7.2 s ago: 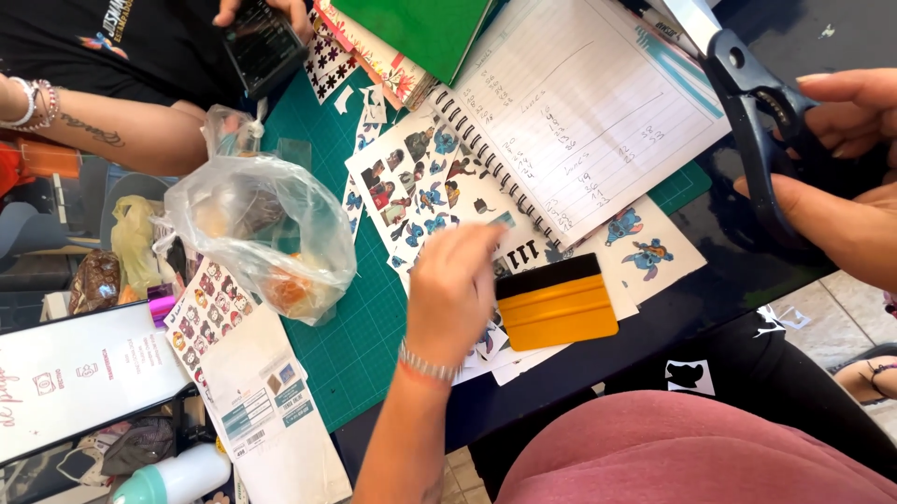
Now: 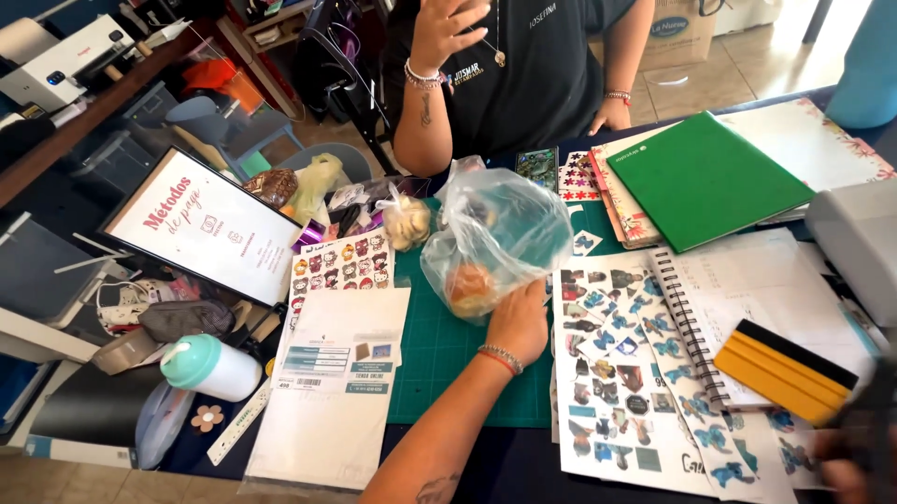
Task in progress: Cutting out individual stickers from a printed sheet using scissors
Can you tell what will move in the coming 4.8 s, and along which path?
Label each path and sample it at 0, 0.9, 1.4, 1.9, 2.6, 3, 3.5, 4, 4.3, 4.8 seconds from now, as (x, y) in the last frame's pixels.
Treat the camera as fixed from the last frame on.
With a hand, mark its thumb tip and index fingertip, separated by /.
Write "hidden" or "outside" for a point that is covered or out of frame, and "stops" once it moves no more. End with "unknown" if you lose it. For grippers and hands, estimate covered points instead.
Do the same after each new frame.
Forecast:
black-handled scissors: (866, 420) (659, 385) (722, 339) (739, 349) (751, 375) (766, 398) (767, 404) (754, 396) (745, 393) (732, 400)
strip of blue Stitch stickers: (670, 350) (670, 350) (670, 350) (517, 278) (541, 312) (543, 326) (532, 335) (528, 333) stops
right hand: (886, 412)/(814, 442) (676, 437)/(668, 399) (706, 409)/(694, 372) (759, 400)/(728, 380) (821, 457)/(776, 391) (833, 473)/(783, 423) (839, 476)/(789, 450) (800, 462)/(751, 437) (797, 467)/(755, 428) (757, 466)/(737, 438)

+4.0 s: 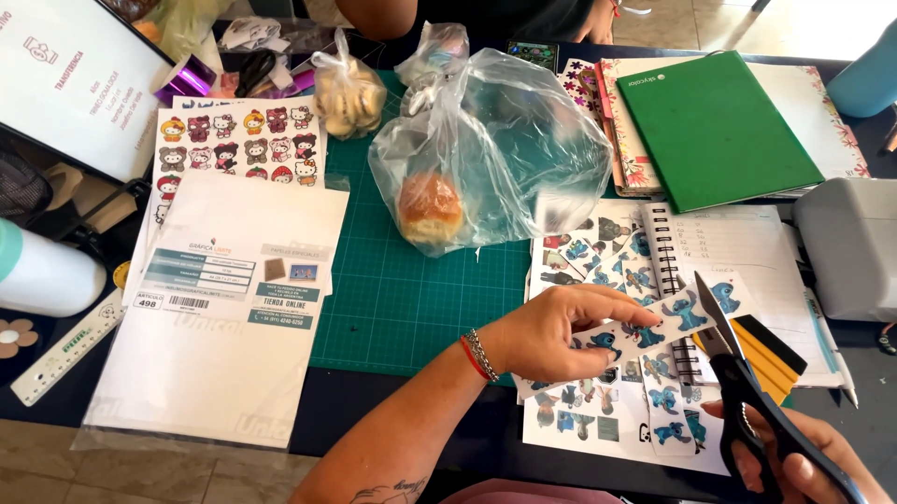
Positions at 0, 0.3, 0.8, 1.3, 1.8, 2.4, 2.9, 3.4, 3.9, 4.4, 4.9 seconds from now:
black-handled scissors: (734, 372) (726, 368) (704, 370) (698, 404) (693, 390) (699, 402) (699, 409) (697, 416) (679, 417) stops
strip of blue Stitch stickers: (643, 332) (640, 327) (624, 328) (601, 338) (606, 349) (591, 355) (590, 357) (597, 339) (601, 361) stops
single blue Stitch sticker: hidden hidden hidden (662, 304) (667, 328) (667, 328) (667, 328) hidden hidden hidden hidden
left hand: (604, 354)/(656, 323) (607, 354)/(656, 321) (597, 350)/(643, 319) (602, 346)/(635, 328) (617, 356)/(651, 333) (602, 363)/(642, 347) (598, 368)/(639, 351) (612, 350)/(641, 317) (615, 373)/(654, 322) (615, 377)/(655, 325) (615, 372)/(652, 317)
right hand: (777, 445)/(714, 406) (768, 446)/(723, 400) (721, 437)/(696, 403) (710, 467)/(673, 432) (713, 467)/(666, 415) (728, 481)/(687, 429) (729, 492)/(690, 443) (738, 492)/(677, 453) (717, 490)/(666, 446) (714, 493)/(668, 449) (701, 497)/(664, 451)

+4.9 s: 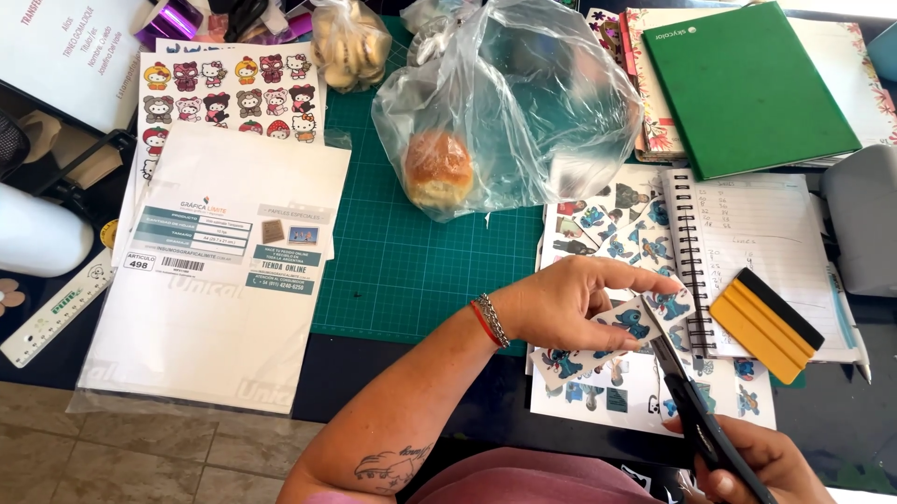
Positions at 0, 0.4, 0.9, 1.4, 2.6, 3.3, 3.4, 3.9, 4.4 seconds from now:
black-handled scissors: (681, 389) (688, 386) (714, 401) (689, 400) (689, 410) (678, 414) stops
strip of blue Stitch stickers: (614, 336) (588, 329) (612, 309) (628, 349) (624, 352) (620, 375) (619, 375) (629, 366) (628, 366)
left hand: (632, 347)/(675, 292) (621, 333)/(659, 261) (625, 312)/(646, 277) (630, 358)/(675, 317) (628, 364)/(679, 325) (630, 386)/(682, 354) (631, 386)/(682, 354) (637, 378)/(686, 334) (635, 378)/(685, 328)
right hand: (707, 471)/(669, 425) (711, 468)/(677, 422) (699, 488)/(683, 434) (728, 473)/(670, 432) (730, 485)/(671, 449) (729, 485)/(655, 451) (729, 483)/(658, 450) (723, 483)/(652, 449) (708, 489)/(653, 445)

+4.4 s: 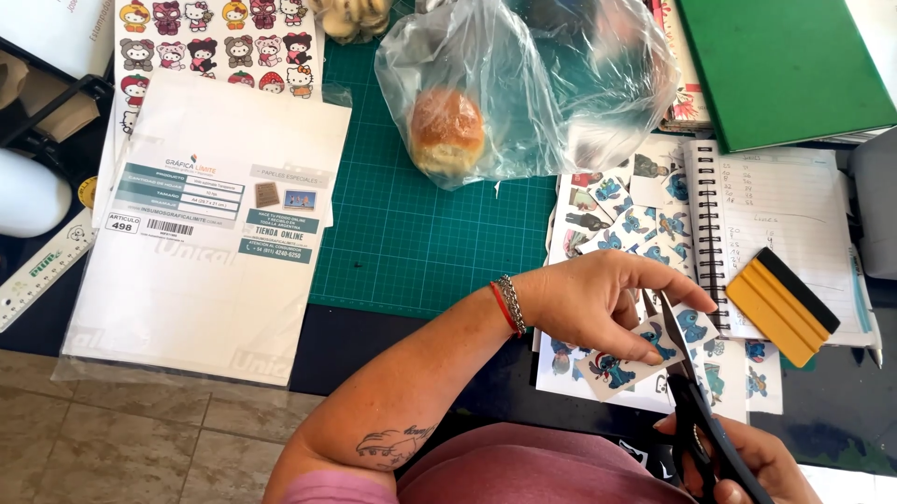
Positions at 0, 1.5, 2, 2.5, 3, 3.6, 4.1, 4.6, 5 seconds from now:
black-handled scissors: (688, 396) (709, 399) (709, 400) (711, 395) (710, 407) (706, 409) (733, 350) (750, 231) (658, 244)
strip of blue Stitch stickers: (645, 351) (675, 333) (672, 331) (671, 327) (663, 338) (655, 341) (634, 271) (682, 189) (669, 171)
left hand: (652, 365)/(709, 314) (661, 348)/(711, 311) (665, 347)/(712, 305) (669, 344)/(713, 297) (659, 355)/(710, 313) (649, 355)/(703, 320) (635, 284)/(666, 241) (667, 192)/(688, 173) (660, 185)/(666, 156)
right hand: (715, 476)/(657, 427) (714, 478)/(678, 433) (733, 474)/(679, 427) (735, 476)/(686, 434) (734, 484)/(689, 445) (735, 488)/(697, 447) (726, 436)/(696, 393) (809, 285)/(695, 189) (669, 332)/(621, 264)

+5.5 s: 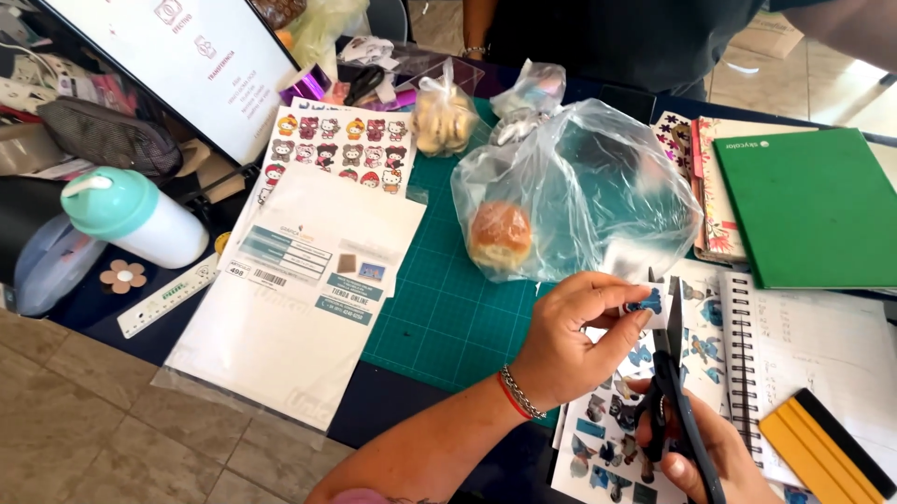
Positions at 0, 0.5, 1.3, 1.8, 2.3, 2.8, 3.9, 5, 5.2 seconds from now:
black-handled scissors: (666, 370) (665, 374) (672, 380) (679, 380) (678, 380) (675, 380) (684, 382) (686, 388) (689, 390)
strip of blue Stitch stickers: (646, 305) (644, 308) (644, 309) (653, 323) (652, 322) (643, 321) (654, 327) (657, 337) (659, 338)
left hand: (643, 318)/(647, 292) (645, 320)/(647, 297) (646, 325)/(644, 299) (657, 339)/(656, 315) (655, 338)/(652, 310) (648, 337)/(649, 308) (656, 343)/(657, 315) (656, 351)/(659, 329) (658, 352)/(659, 329)
right hand: (666, 458)/(636, 385) (665, 459)/(634, 385) (661, 458)/(638, 401) (676, 459)/(643, 405) (675, 460)/(642, 403) (676, 462)/(647, 403) (682, 463)/(651, 401) stops

